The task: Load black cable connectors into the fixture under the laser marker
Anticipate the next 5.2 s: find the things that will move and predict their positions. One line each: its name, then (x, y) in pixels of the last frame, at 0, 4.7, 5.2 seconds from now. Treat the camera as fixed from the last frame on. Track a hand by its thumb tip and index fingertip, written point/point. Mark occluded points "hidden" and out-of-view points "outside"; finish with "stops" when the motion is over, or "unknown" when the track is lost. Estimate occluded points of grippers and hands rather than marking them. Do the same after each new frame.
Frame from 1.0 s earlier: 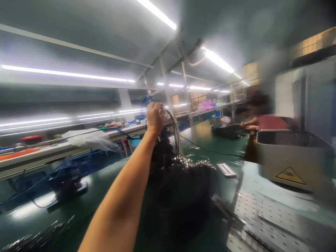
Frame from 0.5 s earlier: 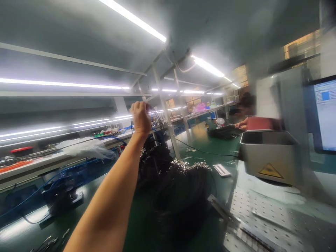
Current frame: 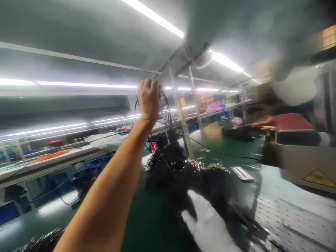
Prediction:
small bunch of black cables with metal connectors: (164, 97) outside outside
right hand: (187, 214)/(188, 194) outside outside

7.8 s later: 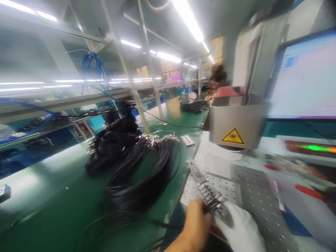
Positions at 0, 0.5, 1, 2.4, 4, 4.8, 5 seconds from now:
small bunch of black cables with metal connectors: (208, 207) (206, 203) (201, 195) (204, 195) (210, 199) (208, 197) (206, 196)
left hand: (207, 215)/(209, 213) (205, 211)/(204, 211) (204, 200)/(203, 206) (206, 204)/(201, 204) (203, 202)/(206, 200) (204, 204)/(206, 205) (203, 199)/(204, 199)
right hand: (221, 212)/(225, 205) (236, 223)/(217, 207) (238, 219)/(217, 206) (231, 212)/(213, 200) (230, 215)/(215, 202) (234, 212)/(218, 197) (232, 216)/(215, 201)

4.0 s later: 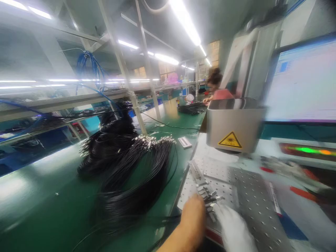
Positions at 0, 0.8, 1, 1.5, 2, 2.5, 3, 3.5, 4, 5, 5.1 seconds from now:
small bunch of black cables with metal connectors: (207, 203) (205, 202) (203, 200) (202, 199) (204, 201) (203, 201) (200, 201) stops
left hand: (200, 207)/(203, 205) (201, 209)/(203, 209) (201, 204)/(201, 203) (201, 202)/(200, 204) (200, 200)/(198, 201) (200, 202)/(199, 201) (197, 198)/(194, 201) (195, 200)/(196, 201) (194, 201)/(197, 201) (195, 197)/(197, 196) (195, 197)/(197, 196)
right hand: (227, 220)/(212, 207) (232, 216)/(215, 201) (229, 220)/(212, 205) (226, 218)/(210, 205) (227, 218)/(211, 204) (226, 212)/(209, 201) (222, 211)/(207, 201) (224, 213)/(207, 202) (221, 207)/(206, 196) stops

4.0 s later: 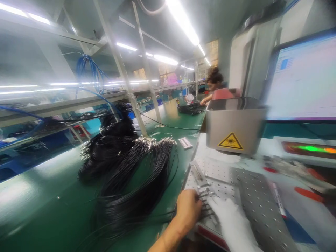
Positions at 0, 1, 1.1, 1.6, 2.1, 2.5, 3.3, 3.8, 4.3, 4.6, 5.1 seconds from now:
small bunch of black cables with metal connectors: (203, 206) (202, 204) (202, 204) (201, 207) (202, 204) (202, 205) (202, 207) (204, 204) (202, 200) (201, 198) (199, 198)
left hand: (196, 203)/(199, 203) (197, 199)/(199, 198) (197, 199)/(199, 197) (199, 200)/(199, 200) (195, 195)/(201, 196) (196, 194)/(202, 197) (196, 192)/(199, 194) (200, 200)/(199, 205) unknown
right hand: (224, 209)/(208, 198) (223, 212)/(208, 197) (224, 211)/(208, 198) (224, 207)/(205, 195) (221, 208)/(203, 196) (224, 209)/(205, 196) (221, 196)/(207, 189) (216, 184)/(216, 191) (216, 188)/(215, 194) (216, 188)/(214, 195) (213, 191)/(216, 195)

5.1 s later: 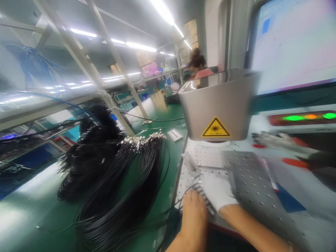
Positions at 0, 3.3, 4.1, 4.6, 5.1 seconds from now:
left hand: (199, 204)/(200, 204) (193, 195)/(195, 195) (199, 199)/(201, 192) (208, 215)/(209, 210) (201, 208)/(201, 208)
right hand: (208, 180)/(211, 184) (201, 180)/(207, 178) unknown

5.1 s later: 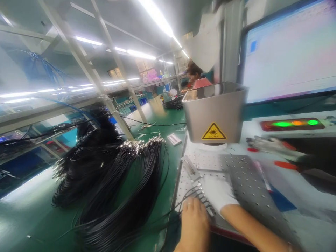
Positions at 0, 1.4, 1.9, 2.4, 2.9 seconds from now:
left hand: (201, 212)/(200, 212) (204, 219)/(202, 218) (196, 204)/(196, 206) (197, 204)/(198, 203) (199, 205)/(199, 203)
right hand: (203, 183)/(209, 185) (239, 200)/(228, 196) (214, 179)/(214, 185) (200, 179)/(205, 173) (199, 181)/(203, 174)

